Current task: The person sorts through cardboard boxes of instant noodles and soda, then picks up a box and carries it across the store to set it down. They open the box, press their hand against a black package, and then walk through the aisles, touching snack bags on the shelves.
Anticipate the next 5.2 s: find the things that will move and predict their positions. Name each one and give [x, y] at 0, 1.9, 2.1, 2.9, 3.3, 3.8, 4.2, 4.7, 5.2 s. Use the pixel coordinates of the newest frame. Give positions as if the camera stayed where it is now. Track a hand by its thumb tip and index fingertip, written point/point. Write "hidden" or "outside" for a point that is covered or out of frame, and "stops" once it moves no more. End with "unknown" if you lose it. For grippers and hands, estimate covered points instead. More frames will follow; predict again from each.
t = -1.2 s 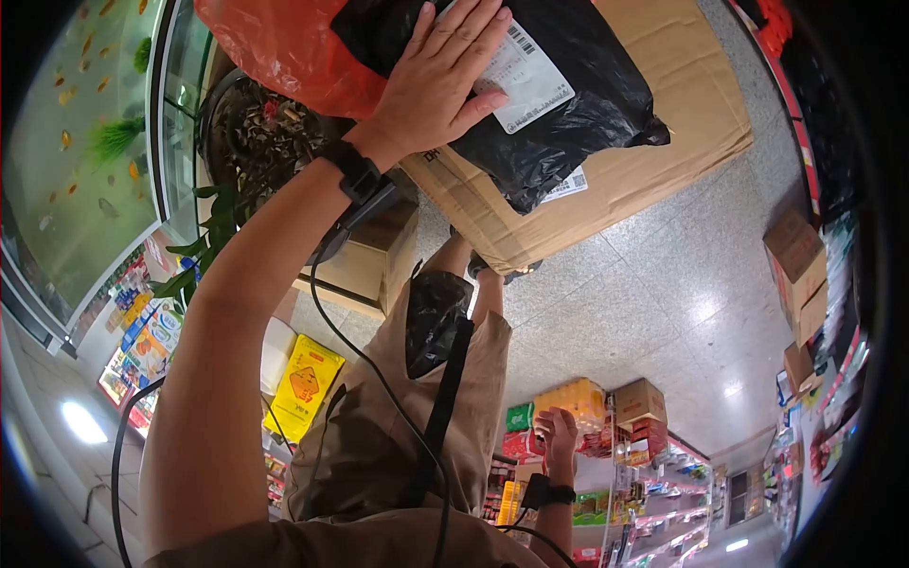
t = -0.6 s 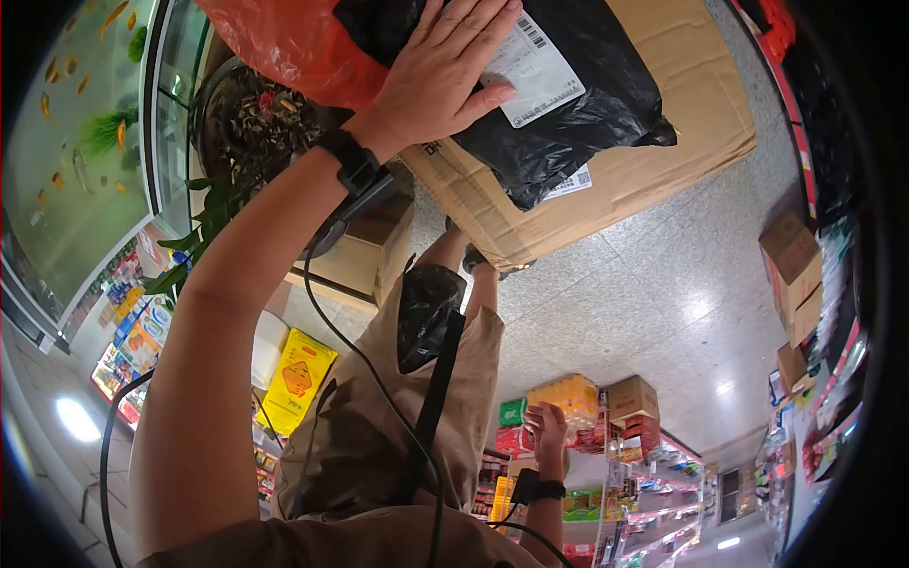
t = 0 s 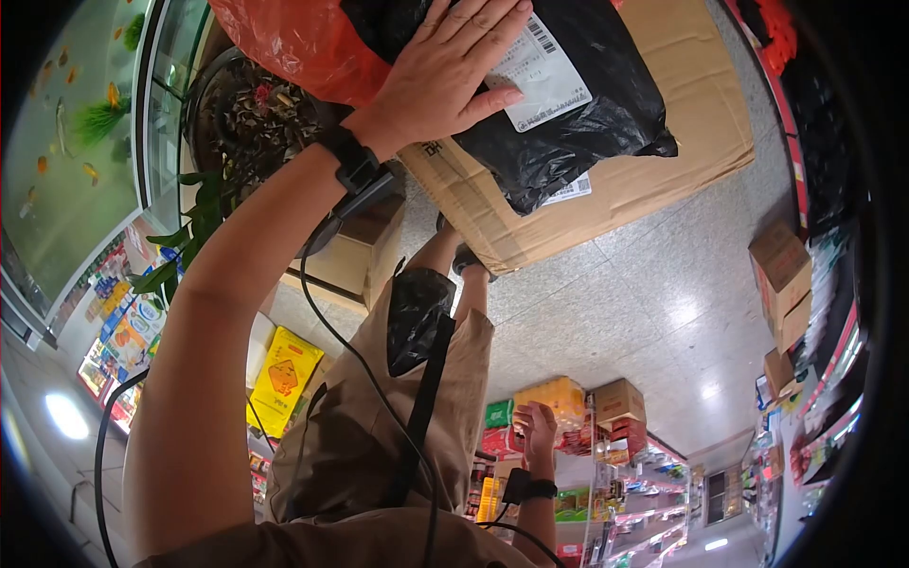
black plastic package with white label: [545, 81] hidden hidden [519, 66] [500, 68] [486, 61] stops

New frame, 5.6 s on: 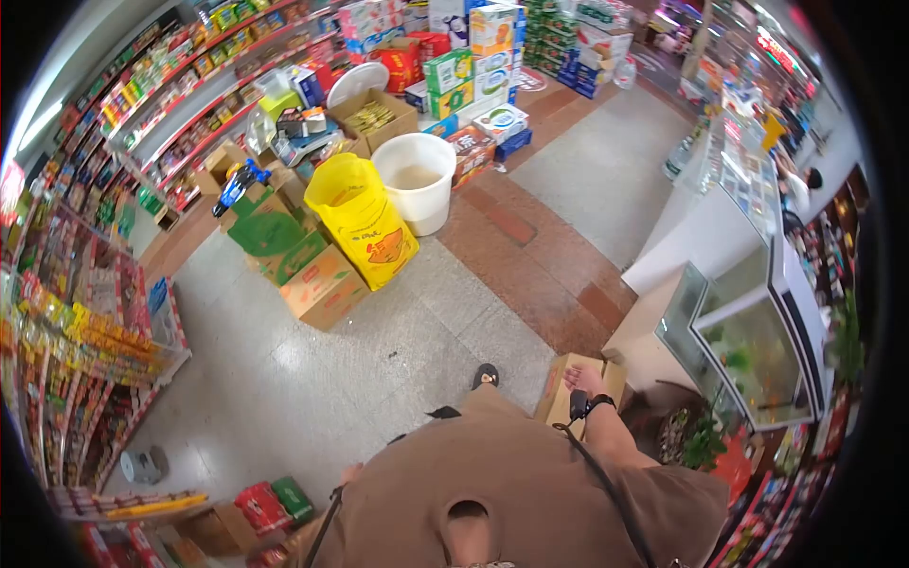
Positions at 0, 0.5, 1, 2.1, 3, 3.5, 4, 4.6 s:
left hand: [369, 468]/[364, 465] [401, 345]/[402, 350] [440, 313]/[439, 324] [565, 162]/[562, 169] [594, 87]/[592, 90] [605, 108]/[603, 112] [587, 94]/[586, 101] [585, 66]/[585, 74]
right hand: [577, 368]/[571, 368] [598, 351]/[600, 353] [609, 276]/[612, 280] [667, 187]/[665, 186] [686, 157]/[685, 158] [671, 117]/[670, 118] [636, 80]/[634, 84] [636, 70]/[635, 73]

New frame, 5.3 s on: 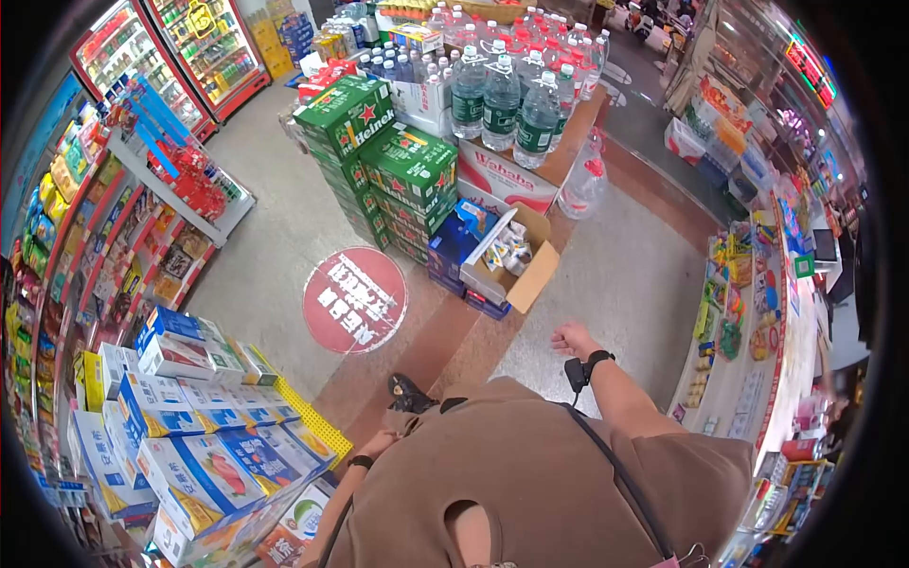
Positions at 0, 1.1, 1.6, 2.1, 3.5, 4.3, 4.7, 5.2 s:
left hand: [403, 437]/[402, 441] [420, 425]/[421, 423] [419, 426]/[419, 426] [380, 440]/[377, 436] [386, 437]/[387, 437] [386, 448]/[392, 454] [389, 472]/[396, 475] [367, 473]/[375, 475]
right hand: [557, 330]/[555, 332] [579, 369]/[577, 371] [573, 367]/[572, 369] [563, 374]/[564, 377] [565, 360]/[562, 363] [559, 364]/[560, 363] [541, 343]/[542, 346] [473, 321]/[474, 324]

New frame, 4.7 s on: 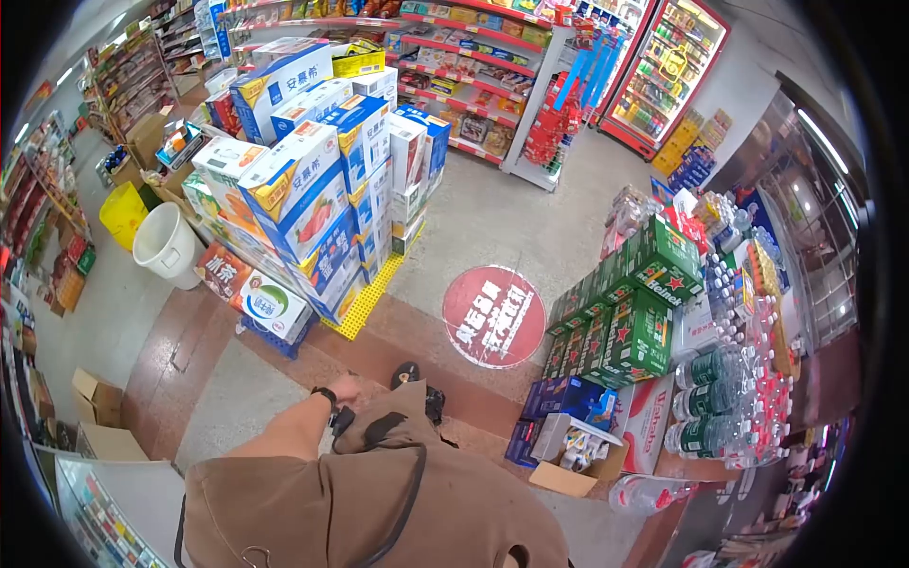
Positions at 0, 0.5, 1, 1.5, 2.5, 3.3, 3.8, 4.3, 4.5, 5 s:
left hand: [361, 391]/[356, 397] [351, 368]/[350, 376] [365, 312]/[364, 317] [408, 276]/[406, 282] [460, 131]/[458, 139] [450, 101]/[450, 105] [475, 111]/[475, 119] [462, 103]/[461, 110] [459, 98]/[458, 104] [427, 91]/[425, 96]
right hand: [511, 504]/[507, 506] [528, 440]/[523, 442] [551, 337]/[547, 338] [592, 288]/[588, 289] [575, 173]/[572, 175] [505, 54]/[507, 49] [489, 50]/[491, 43] [495, 52]/[498, 44] [495, 50]/[498, 42] [470, 58]/[466, 52]

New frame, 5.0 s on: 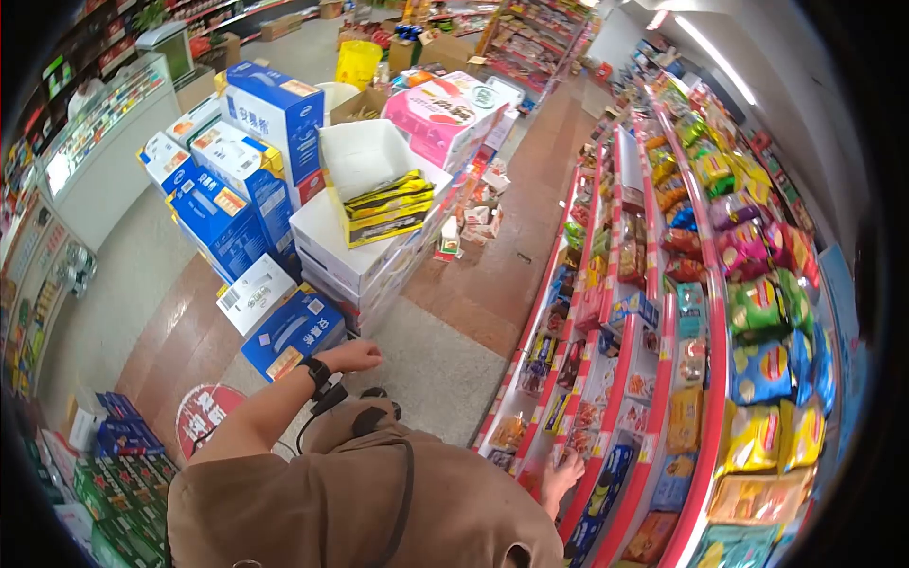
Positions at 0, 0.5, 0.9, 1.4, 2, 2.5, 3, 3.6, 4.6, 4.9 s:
left hand: [379, 360]/[377, 360] [360, 320]/[357, 321] [381, 324]/[371, 327] [431, 302]/[428, 314] [469, 222]/[470, 229] [480, 208]/[481, 213] [536, 159]/[534, 163] [519, 161]/[518, 166] [548, 118]/[551, 120] [541, 118]/[542, 122]
right hand: [551, 460]/[570, 451] [523, 360]/[528, 353] [551, 339]/[553, 337] [591, 275]/[590, 276] [599, 195]/[598, 197] [601, 177]/[599, 181] [609, 155]/[608, 158] [608, 137]/[607, 140] [581, 88]/[580, 90] [555, 68]/[554, 70]

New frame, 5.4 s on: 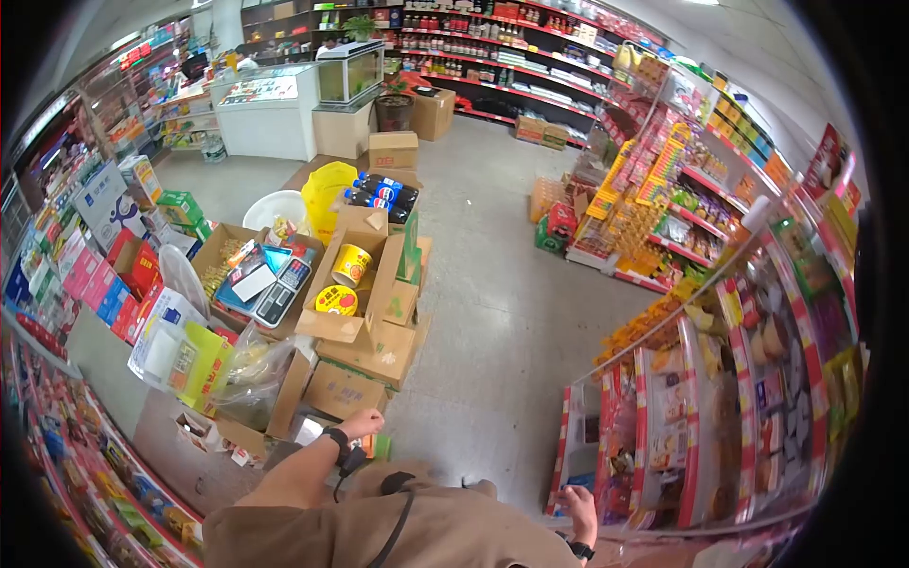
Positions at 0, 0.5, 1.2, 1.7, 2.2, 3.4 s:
left hand: [382, 421]/[382, 425] [397, 456]/[393, 452] [439, 310]/[435, 309] [546, 214]/[542, 219] [514, 254]/[507, 254] [587, 217]/[584, 221]
right hand: [569, 489]/[565, 489] [617, 368]/[615, 373] [612, 255]/[611, 260] [650, 255]/[648, 260] [655, 236]/[652, 241] [700, 263]/[698, 269]

